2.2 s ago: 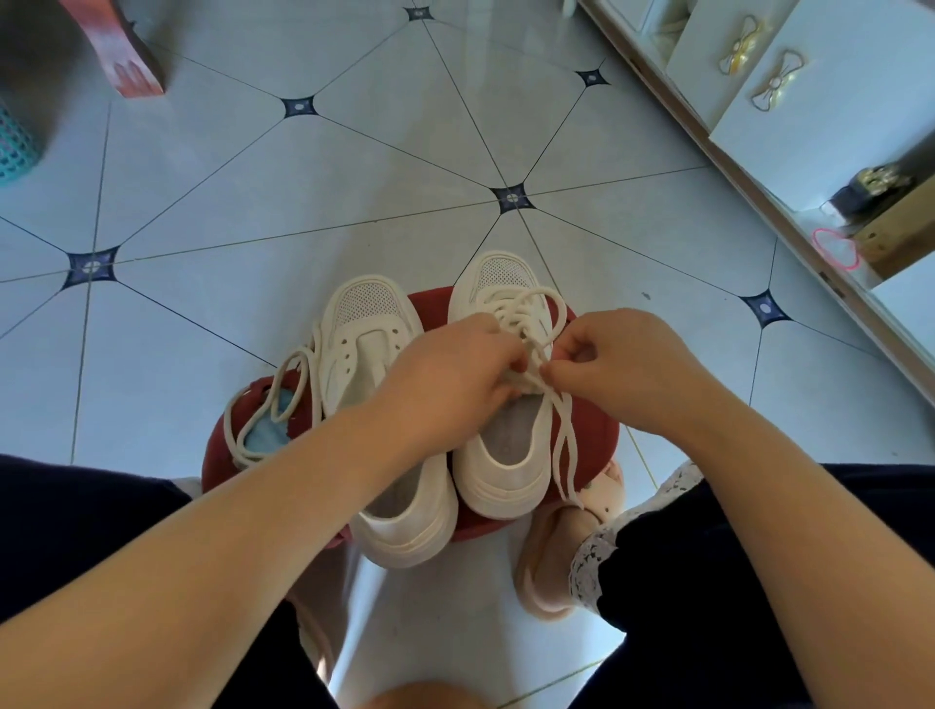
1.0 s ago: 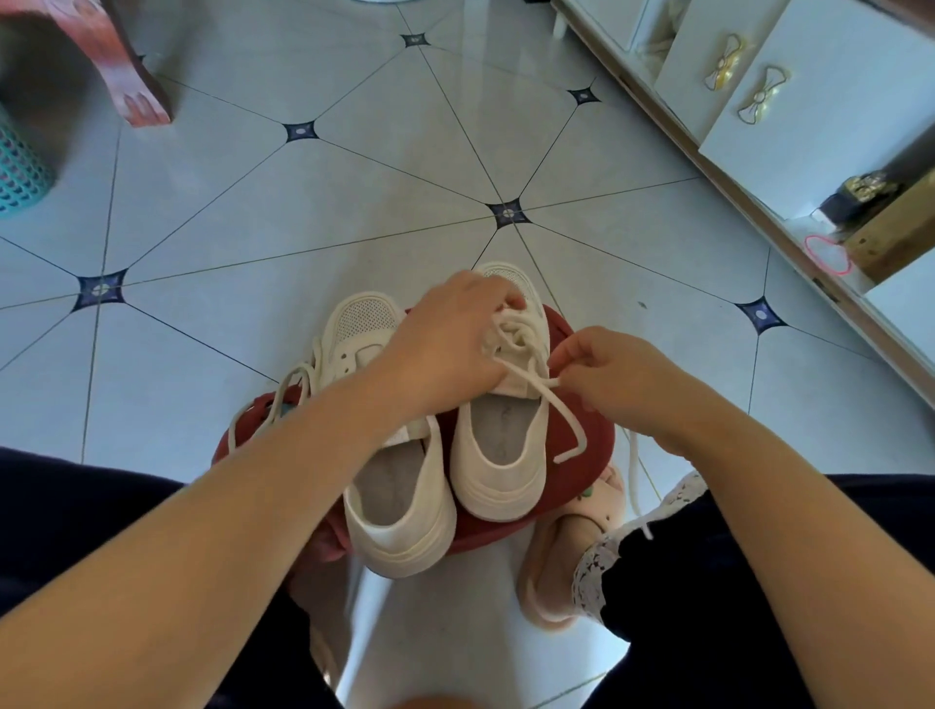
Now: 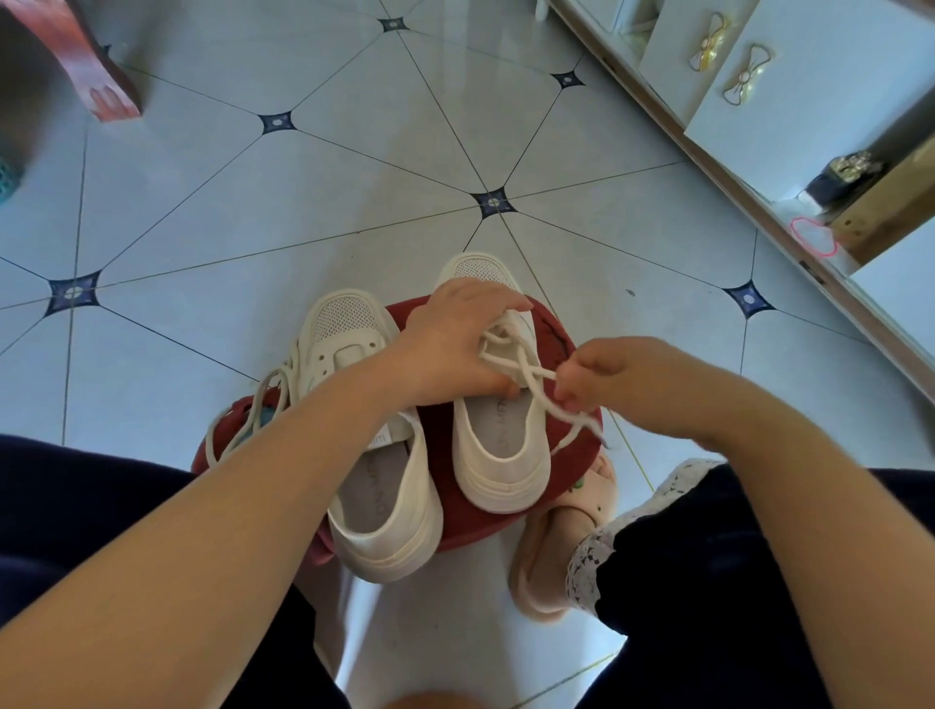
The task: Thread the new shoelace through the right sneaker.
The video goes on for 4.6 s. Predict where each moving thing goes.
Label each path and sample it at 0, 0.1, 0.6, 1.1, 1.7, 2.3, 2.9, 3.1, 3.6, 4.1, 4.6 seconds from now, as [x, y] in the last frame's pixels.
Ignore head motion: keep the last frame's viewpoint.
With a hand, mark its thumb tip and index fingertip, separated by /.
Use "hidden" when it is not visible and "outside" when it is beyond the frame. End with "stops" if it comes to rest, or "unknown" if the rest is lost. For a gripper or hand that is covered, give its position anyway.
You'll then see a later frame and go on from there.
white sneaker: [494, 401] [493, 402] [494, 398] [494, 397] [490, 389] [491, 391] [490, 389] [490, 387] [490, 385] stops
white shoelace: [523, 363] [523, 364] [515, 355] [488, 342] [490, 372] [485, 355] [492, 367] [495, 364] [493, 357] [495, 353] [496, 341]
left hand: [526, 391]/[532, 305] [525, 390]/[534, 305] [524, 396]/[532, 325] [504, 382]/[527, 296] [494, 379]/[513, 285] [488, 381]/[515, 287] [487, 381]/[516, 302] [487, 381]/[516, 305] [482, 372]/[508, 285] [485, 365]/[476, 305] [448, 358]/[451, 349]
right hand: [548, 370]/[559, 402] [528, 348]/[563, 382] [550, 343]/[566, 358] [499, 361]/[506, 343] [522, 456]/[533, 473] [479, 357]/[489, 379] [486, 378]/[502, 390] [502, 365]/[528, 349] [508, 364]/[534, 369] [514, 362]/[525, 336] [544, 349]/[545, 351]

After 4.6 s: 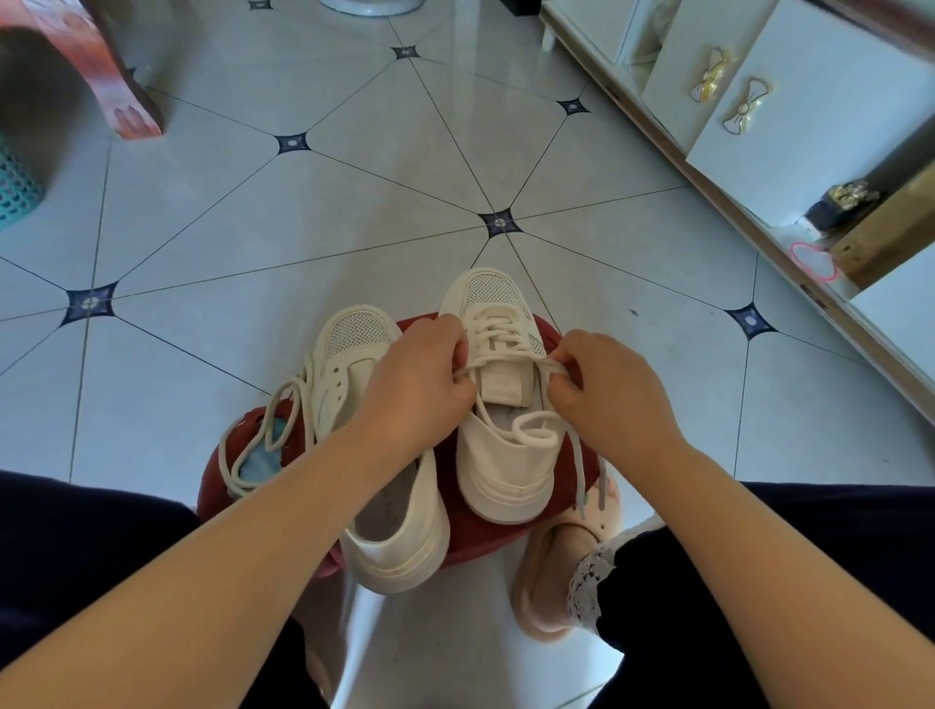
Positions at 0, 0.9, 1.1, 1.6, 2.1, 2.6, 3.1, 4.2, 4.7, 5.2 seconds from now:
white shoelace: [505, 358] [493, 376] [491, 384] [518, 315] [505, 291] [511, 363] [505, 407] [496, 407] [496, 398] [521, 376]
left hand: [459, 373]/[462, 366] [447, 348]/[466, 338] [444, 341]/[463, 333] [521, 321]/[534, 245] [510, 293]/[521, 280] [513, 347]/[501, 343] [507, 397]/[511, 375] [483, 361]/[496, 350] [479, 369]/[493, 362] [507, 357]/[517, 336]
right hand: [552, 366]/[553, 369] [512, 418]/[524, 390] [493, 475]/[523, 433] [533, 274]/[518, 255] [513, 251]/[517, 239] [519, 341]/[523, 327] [529, 398]/[522, 389] [560, 409]/[544, 403] [510, 426]/[520, 398] [546, 361]/[533, 362]

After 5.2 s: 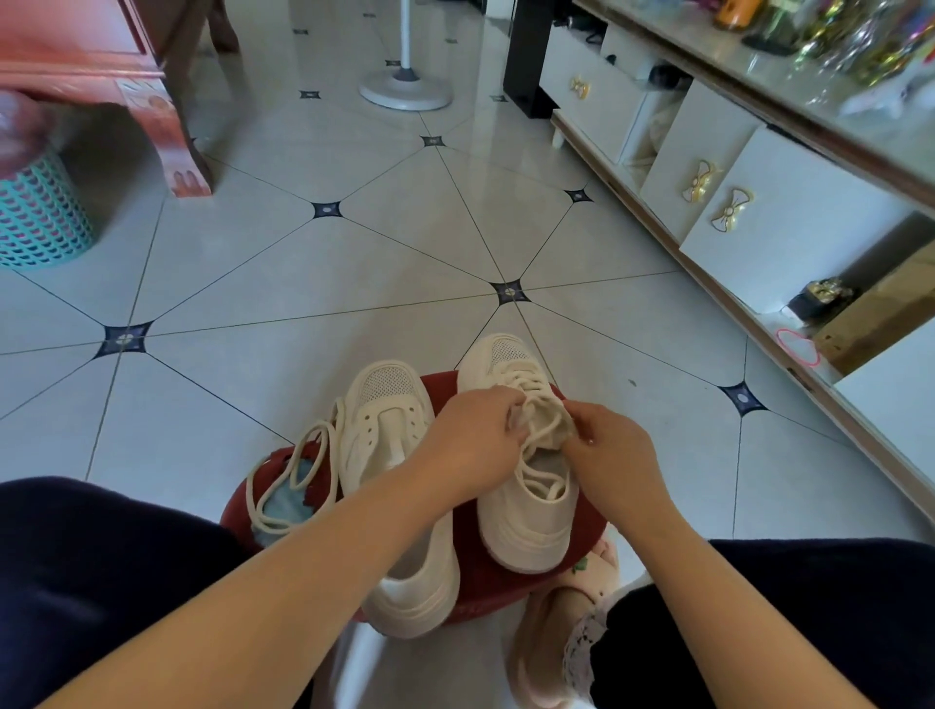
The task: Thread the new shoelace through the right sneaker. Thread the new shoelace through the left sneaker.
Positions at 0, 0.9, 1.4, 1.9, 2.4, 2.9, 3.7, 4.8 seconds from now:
white shoelace: [541, 431] [525, 385] stops
white shoelace: [295, 471] [299, 461] [222, 437] [103, 461] [135, 481] [215, 474] [248, 437] [264, 438]
left hand: [523, 416]/[532, 397] [322, 513]/[304, 496] [256, 398]/[265, 393] [196, 341]/[185, 317] [258, 361]/[261, 353] [336, 386]/[342, 384] [390, 409]/[392, 406] [412, 410]/[411, 406]
right hand: [557, 421]/[545, 422] [434, 385]/[414, 360] [334, 410]/[298, 392] [250, 397]/[231, 371] [319, 383]/[321, 389] [327, 386]/[334, 375] [420, 401]/[419, 383] [422, 401]/[412, 394]

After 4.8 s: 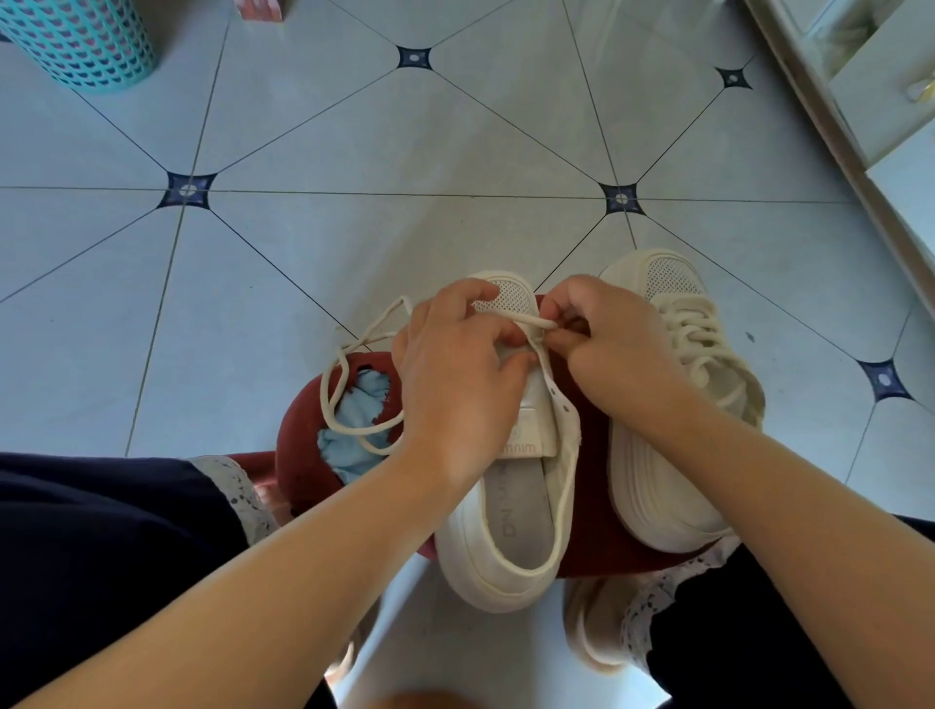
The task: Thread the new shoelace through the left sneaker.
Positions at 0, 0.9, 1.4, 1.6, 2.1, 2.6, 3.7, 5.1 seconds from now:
white sneaker: [511, 439] [504, 441] [505, 441] [507, 440] [503, 444] [497, 442] [493, 439] [481, 452]
white shoelace: [358, 373] [355, 375] [354, 363] [352, 363] [346, 373] [496, 340] [427, 401] [438, 320]
left hand: [527, 345]/[527, 338] [515, 346]/[525, 343] [517, 354]/[501, 329] [511, 355]/[495, 360] [509, 385]/[494, 401] [491, 380]/[498, 435] [413, 351]/[405, 327] [433, 236]/[427, 239]
right hand: [539, 333]/[534, 324] [521, 345]/[522, 334] [513, 388]/[513, 348] [543, 368]/[549, 329] [536, 345]/[572, 375] [527, 348]/[561, 376] [484, 308]/[483, 269] [391, 347]/[397, 360]

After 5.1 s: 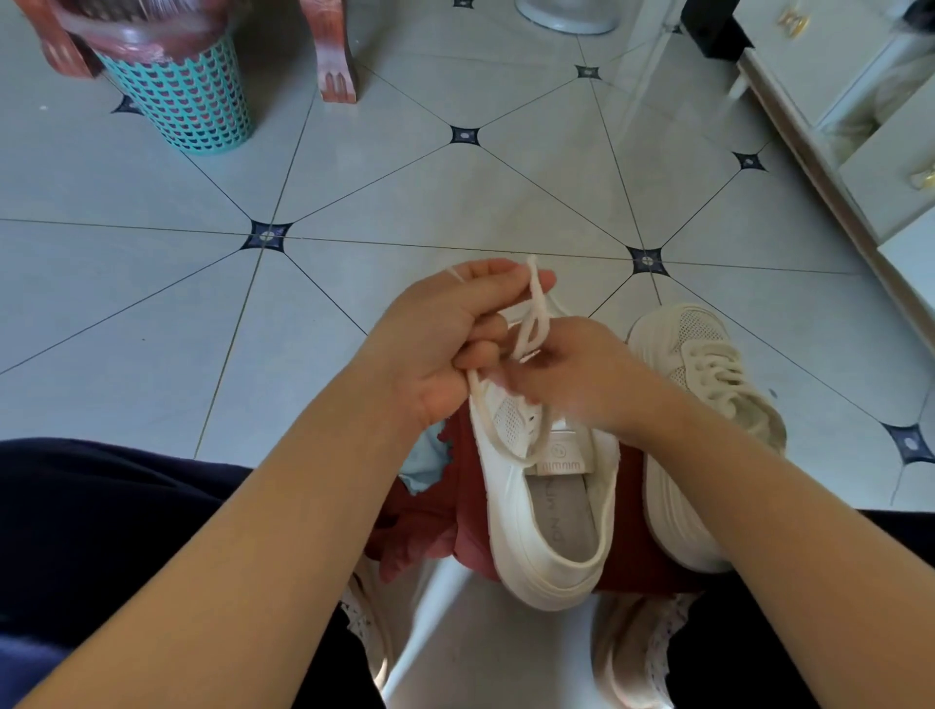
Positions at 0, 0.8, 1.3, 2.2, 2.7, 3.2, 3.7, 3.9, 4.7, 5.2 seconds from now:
white shoelace: [519, 344] [532, 332] [525, 323] [544, 347] [515, 353] [527, 309] [549, 324] [497, 309] [488, 367] [489, 362]
left hand: [519, 280]/[519, 282] [471, 293]/[486, 323] [423, 249]/[440, 280] [539, 352]/[554, 367] [532, 335]/[543, 326] [423, 334]/[432, 308] [530, 373]/[530, 366] [518, 340]/[525, 351] [512, 366]/[511, 370] [506, 363]/[507, 365]
right hand: [477, 364]/[484, 373] [582, 287]/[578, 263] [612, 290]/[588, 266] [579, 293]/[561, 249] [520, 305]/[530, 296] [635, 213]/[614, 214] [600, 214]/[583, 212] [571, 230]/[553, 236] [536, 379]/[537, 371] [531, 371]/[531, 371]

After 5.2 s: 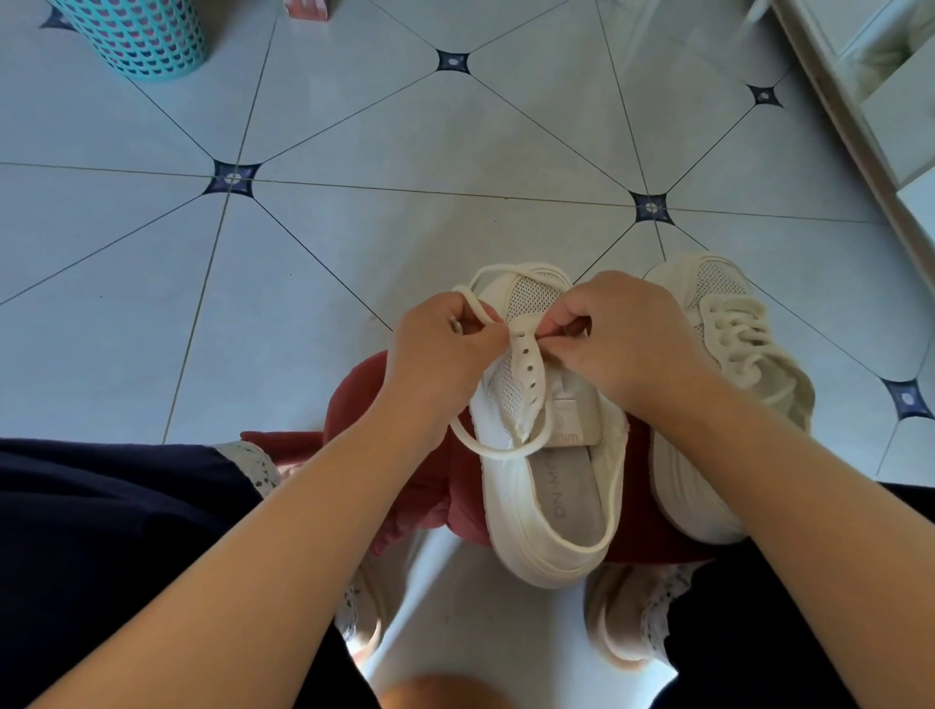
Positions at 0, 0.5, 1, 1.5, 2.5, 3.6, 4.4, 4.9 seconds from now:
white shoelace: [485, 322] [501, 314] [503, 305] [524, 303] [539, 287] [499, 305] [492, 311] [506, 339]
left hand: [504, 323]/[506, 325] [510, 308]/[502, 320] [509, 310]/[500, 329] [522, 308]/[500, 326] [492, 309]/[508, 321] [505, 309]/[499, 320] [517, 320]/[503, 320] [544, 346]/[499, 346]
right hand: [532, 332]/[532, 332] [527, 333]/[522, 332] [522, 335]/[518, 336] [523, 335]/[516, 342] [521, 334]/[514, 335] [516, 362]/[505, 352] [516, 345]/[519, 340] [520, 353]/[522, 338]

